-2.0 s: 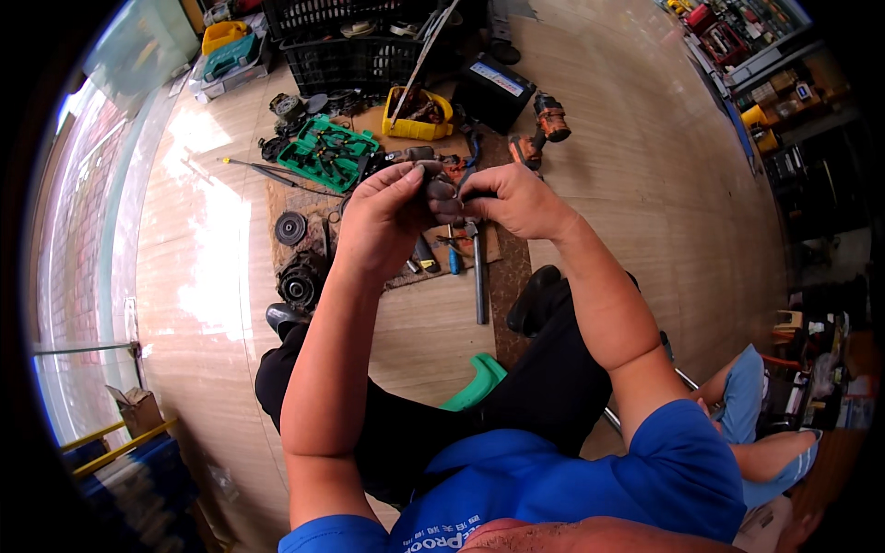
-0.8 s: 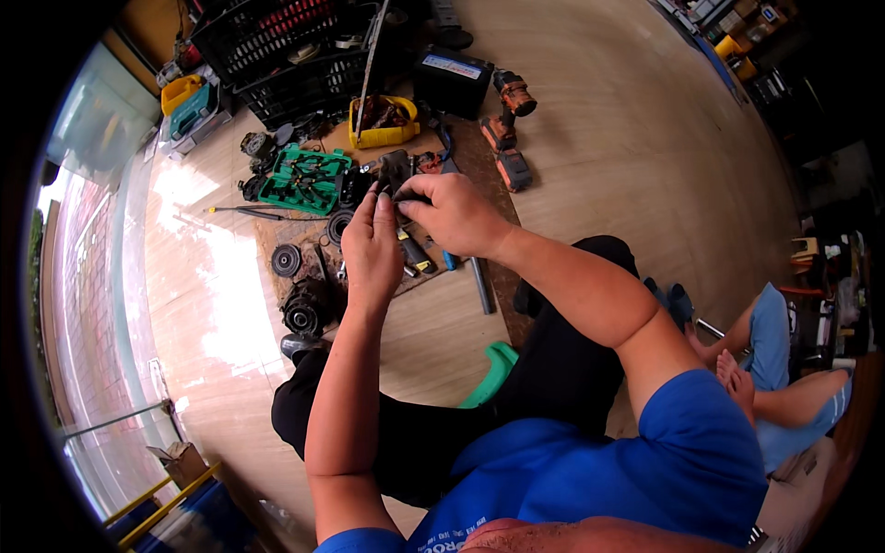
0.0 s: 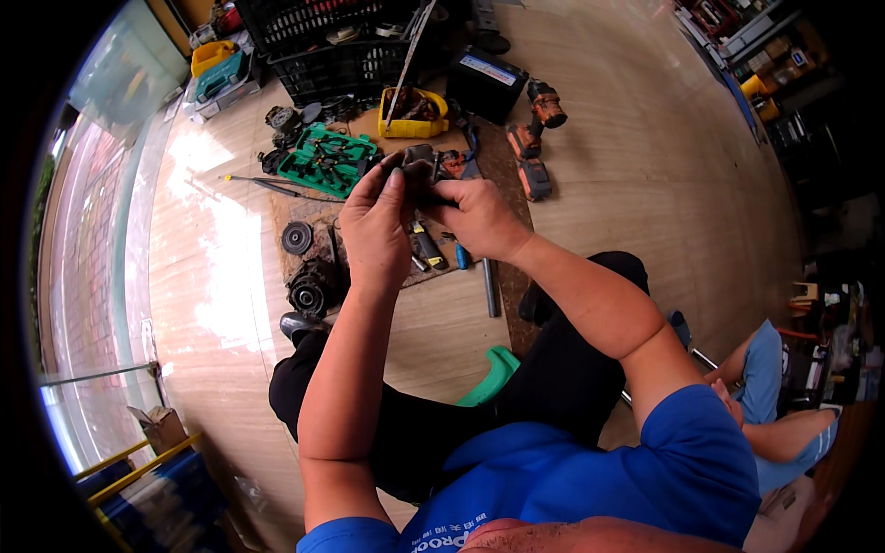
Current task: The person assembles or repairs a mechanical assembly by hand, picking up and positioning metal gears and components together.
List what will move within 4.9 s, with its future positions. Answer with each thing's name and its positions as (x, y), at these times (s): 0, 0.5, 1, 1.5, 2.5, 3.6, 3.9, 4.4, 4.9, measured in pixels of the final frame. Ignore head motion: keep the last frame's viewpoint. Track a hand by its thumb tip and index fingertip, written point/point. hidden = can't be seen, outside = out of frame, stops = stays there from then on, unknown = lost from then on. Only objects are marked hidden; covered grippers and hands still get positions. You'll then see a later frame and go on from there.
small thin metal part: (412, 184) (431, 179) (435, 182) (439, 186) (445, 189) (422, 201) (433, 217) (464, 220) (452, 216)
left hand: (394, 173)/(400, 153) (419, 179)/(430, 162) (426, 183)/(443, 166) (429, 189)/(447, 171) (433, 190)/(450, 176) (391, 173)/(405, 159) (392, 172)/(413, 160) (469, 239)/(477, 244) (450, 231)/(451, 227)
right hand: (430, 209)/(418, 195) (431, 209)/(419, 188) (435, 213)/(425, 200) (438, 211)/(427, 199) (441, 214)/(431, 198) (434, 208)/(423, 194) (448, 224)/(437, 216) (467, 225)/(462, 223) (459, 211)/(457, 205)

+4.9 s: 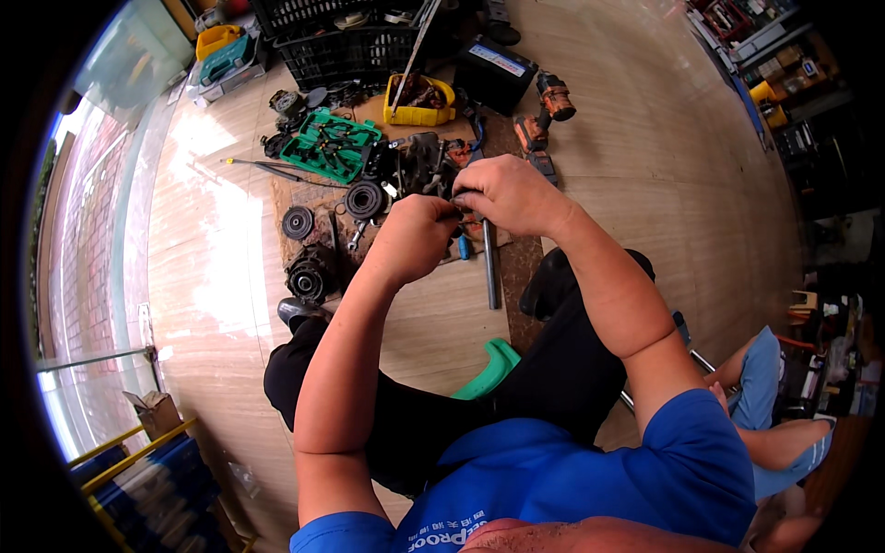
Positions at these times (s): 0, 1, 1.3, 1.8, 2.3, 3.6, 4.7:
small thin metal part: (458, 205) (440, 171) (431, 171) (449, 165) (446, 170) (422, 184) (425, 185)
left hand: (455, 220)/(455, 216) (434, 171)/(435, 165) (424, 165)/(428, 156) (449, 181)/(457, 171) (460, 190)/(473, 183) (408, 163)/(426, 161) (369, 156)/(383, 142)
right hand: (465, 200)/(463, 193) (450, 188)/(448, 181) (443, 201)/(440, 191) (457, 169)/(450, 160) (449, 178)/(442, 175) (433, 202)/(423, 185) (430, 192)/(429, 192)

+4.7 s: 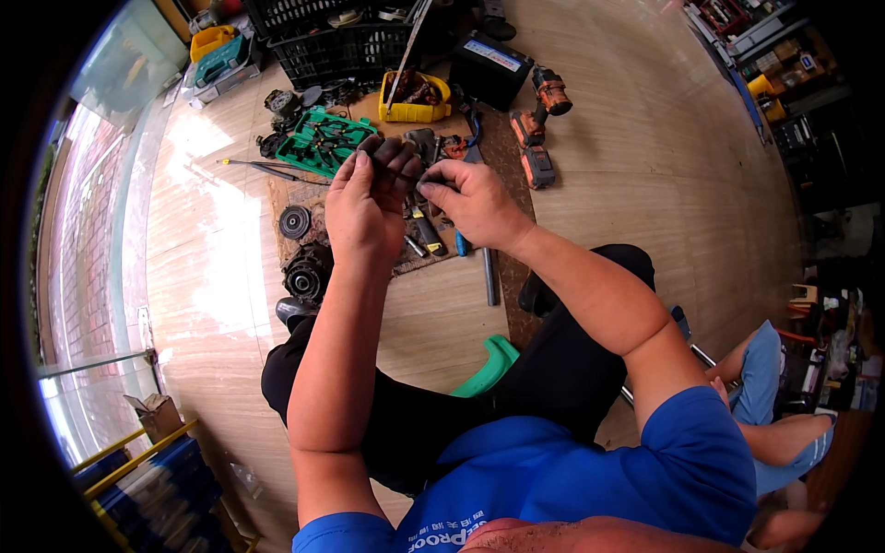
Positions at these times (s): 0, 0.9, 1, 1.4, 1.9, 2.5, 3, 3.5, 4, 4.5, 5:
small thin metal part: (418, 182) (443, 194) (441, 195) (438, 196) (438, 176) (403, 170) (410, 167) (408, 175) (412, 173) (400, 170) (393, 206)
left hand: (361, 154)/(375, 139) (435, 205)/(444, 207) (433, 207)/(441, 206) (433, 207)/(435, 206) (410, 176)/(421, 177) (375, 163)/(388, 158) (399, 171)/(406, 161) (396, 174)/(397, 164) (395, 169)/(404, 162) (384, 166)/(392, 159) (368, 198)/(376, 191)
right hand: (423, 189)/(423, 189) (460, 184)/(464, 184) (459, 186)/(462, 187) (454, 186)/(456, 187) (466, 176)/(469, 173) (422, 226)/(417, 177) (425, 205)/(416, 181) (424, 201)/(419, 181) (424, 207)/(421, 198) (417, 200)/(415, 189) (409, 231)/(422, 225)

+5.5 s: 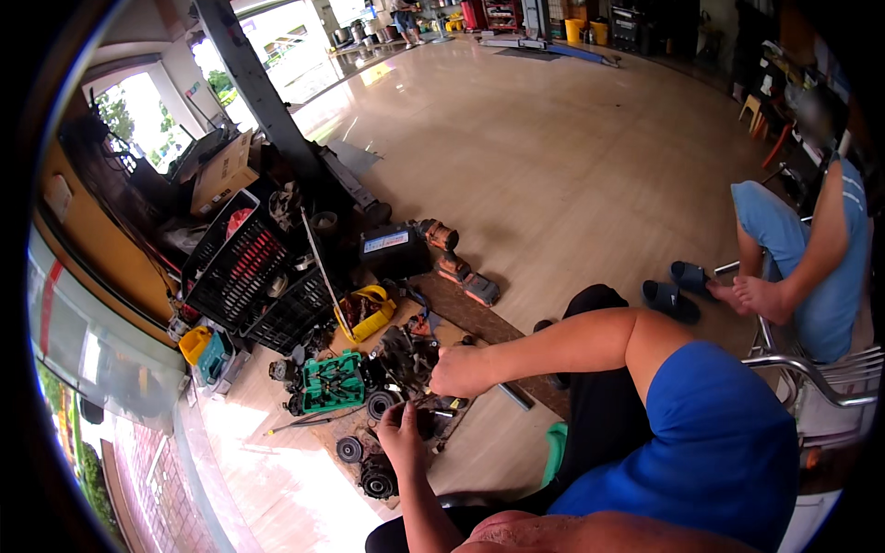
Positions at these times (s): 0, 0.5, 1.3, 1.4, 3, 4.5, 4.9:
small thin metal part: (420, 397) (433, 393) (403, 403) (404, 401) (396, 413) (410, 408) (407, 412)
left hand: (408, 406)/(409, 405) (421, 402)/(425, 396) (389, 414)/(394, 406) (390, 410)/(395, 403) (382, 419)/(386, 414) (393, 412)/(400, 409) (390, 417)/(396, 414)
right hand: (456, 389)/(456, 387) (462, 387)/(465, 383) (431, 397)/(434, 392) (430, 397)/(433, 390) (418, 415)/(427, 407) (429, 406)/(426, 398) (427, 408)/(429, 400)

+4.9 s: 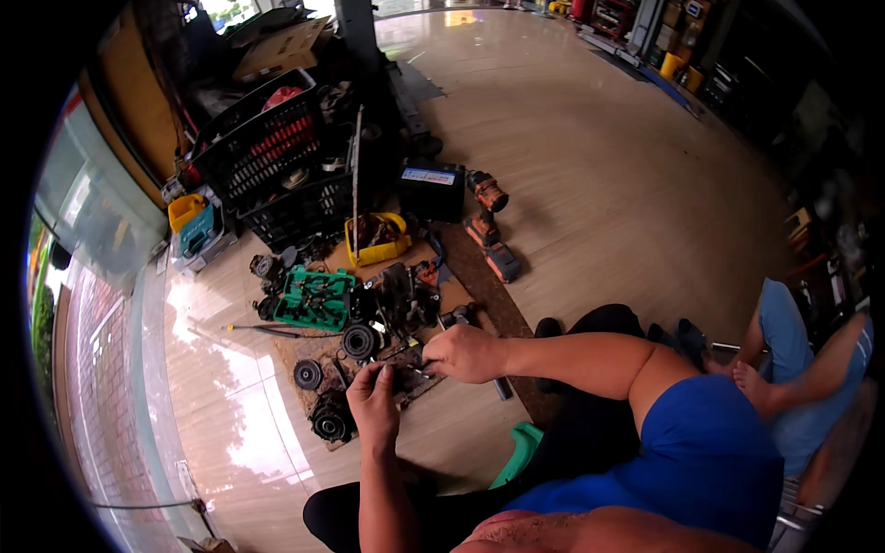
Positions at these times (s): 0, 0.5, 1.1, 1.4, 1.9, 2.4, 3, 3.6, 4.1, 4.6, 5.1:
small thin metal part: (408, 368) (406, 368) (409, 383) (408, 387) (400, 371) (426, 369) (416, 361) (426, 367) (427, 367) (422, 361) (416, 363)
left hand: (386, 367)/(393, 365) (389, 369)/(396, 366) (392, 384)/(399, 377) (380, 389)/(391, 379) (376, 374)/(383, 369) (422, 379)/(425, 374) (412, 377)/(413, 376) (427, 377)/(428, 373) (428, 380)/(428, 373) (416, 371)/(417, 364) (416, 366)/(419, 368)
right hand: (432, 371)/(437, 364) (430, 376)/(429, 366) (436, 391)/(434, 384) (429, 397)/(429, 394) (421, 376)/(427, 370) (441, 374)/(447, 368) (433, 363)/(438, 356) (437, 371)/(442, 364) (436, 373)/(442, 363) (439, 363)/(442, 358) (430, 340)/(431, 340)

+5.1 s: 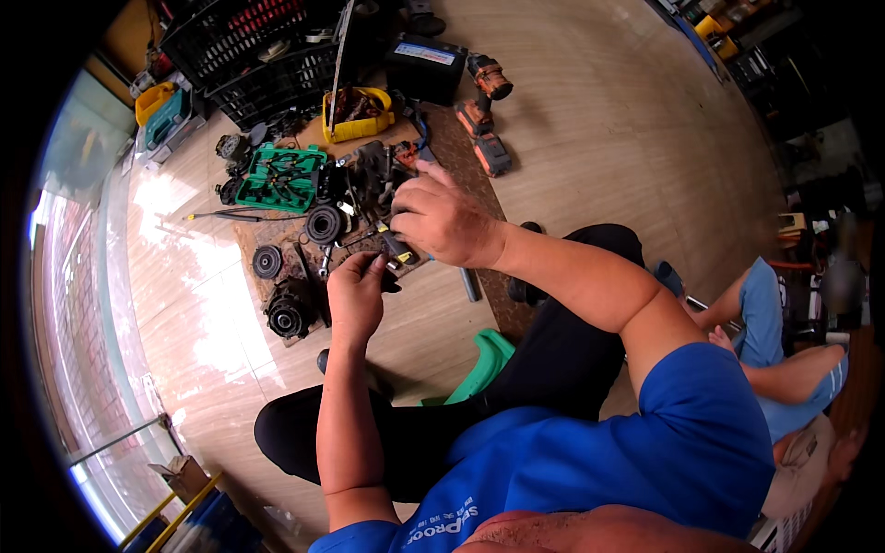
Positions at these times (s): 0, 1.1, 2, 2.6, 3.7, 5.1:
small thin metal part: (384, 253) (395, 253) (393, 253) (368, 241) (387, 246) (387, 254)
left hand: (384, 257)/(387, 259) (399, 270)/(403, 268) (395, 269)/(394, 270) (368, 249)/(376, 248) (392, 261)/(397, 257) (395, 265)/(412, 263)
right hand: (405, 227)/(405, 226) (395, 242)/(394, 239) (395, 258)/(400, 246) (379, 242)/(383, 234) (383, 237)/(386, 231) (385, 248)/(383, 246)

